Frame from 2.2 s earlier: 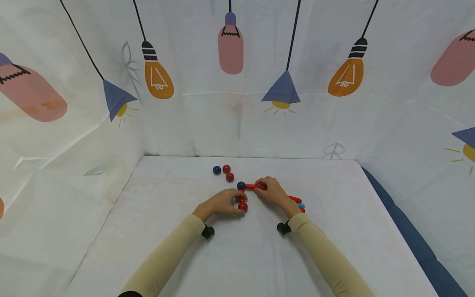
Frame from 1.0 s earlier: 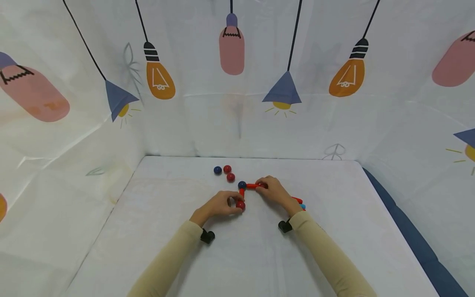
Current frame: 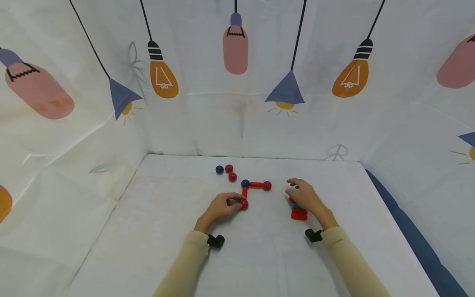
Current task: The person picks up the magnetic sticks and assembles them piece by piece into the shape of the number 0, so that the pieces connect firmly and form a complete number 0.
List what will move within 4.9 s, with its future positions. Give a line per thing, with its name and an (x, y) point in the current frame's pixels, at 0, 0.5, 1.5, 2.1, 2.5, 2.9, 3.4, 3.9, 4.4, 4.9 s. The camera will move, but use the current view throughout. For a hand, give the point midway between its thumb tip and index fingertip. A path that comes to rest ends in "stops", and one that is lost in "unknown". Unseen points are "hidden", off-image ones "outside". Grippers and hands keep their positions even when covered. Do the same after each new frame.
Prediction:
red magnetic stick: (296, 200) (295, 200) (292, 195) (268, 203) (258, 206) (253, 208) (255, 209) (252, 212) (247, 214) (246, 214)
right hand: (289, 188) (302, 198) (298, 199) (273, 206) (263, 210) (258, 211) (259, 214) (255, 217) (249, 218) (249, 218)

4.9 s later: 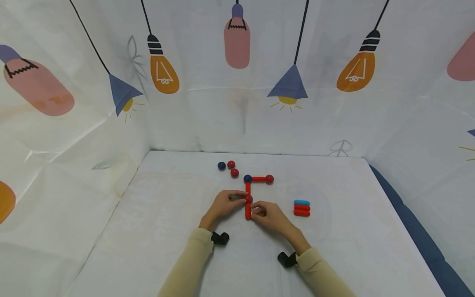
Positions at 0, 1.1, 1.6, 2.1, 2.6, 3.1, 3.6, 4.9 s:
red magnetic stick: (249, 211) (248, 212) (248, 212) (248, 212) (248, 212) (246, 211) (248, 208) (248, 202)
red magnetic ball: (235, 173) (235, 173) (235, 173) (235, 173) (235, 175) (234, 186) (235, 194) (246, 213)
left hand: (247, 200) (245, 200) (233, 174) (235, 175) (235, 177) (234, 187) (235, 196) (246, 215)
right hand: (251, 215) (249, 201) (250, 201) (249, 201) (248, 201) (247, 199) (248, 196) (249, 192)

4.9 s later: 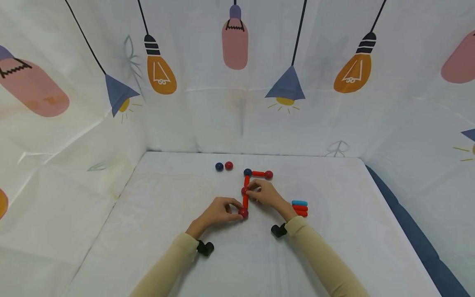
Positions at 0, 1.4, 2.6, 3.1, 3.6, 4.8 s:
light blue magnetic stick: (299, 203) (299, 203) (299, 203) (299, 203) (297, 200) (270, 201)
right hand: (247, 193) (254, 193) (308, 204) (307, 205) (303, 203) (275, 204)

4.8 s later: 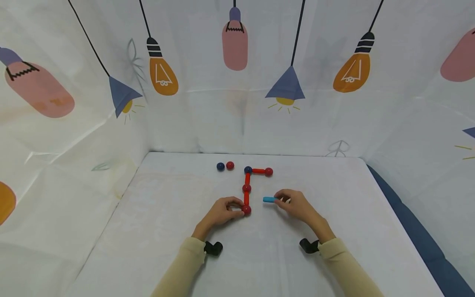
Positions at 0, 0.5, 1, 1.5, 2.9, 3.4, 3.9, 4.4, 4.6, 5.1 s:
light blue magnetic stick: (270, 200) (266, 204) (265, 205) (263, 207) (258, 210) stops
right hand: (276, 203) (272, 206) (270, 208) (269, 209) (263, 212) (263, 213) (264, 207) (265, 197) stops

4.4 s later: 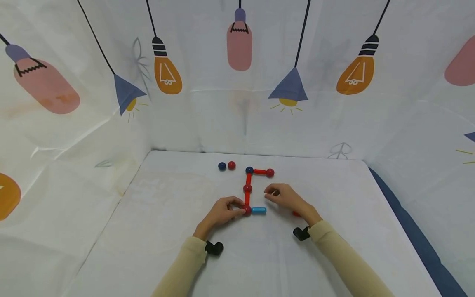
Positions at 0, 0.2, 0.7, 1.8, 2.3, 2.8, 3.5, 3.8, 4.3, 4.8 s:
left hand: (245, 211) (245, 211) (245, 211) (245, 210) (245, 210) (244, 207) (218, 167) (220, 166) (222, 168) (223, 173)
right hand: (266, 197) (264, 197) (264, 194) (270, 180) (272, 170) stops

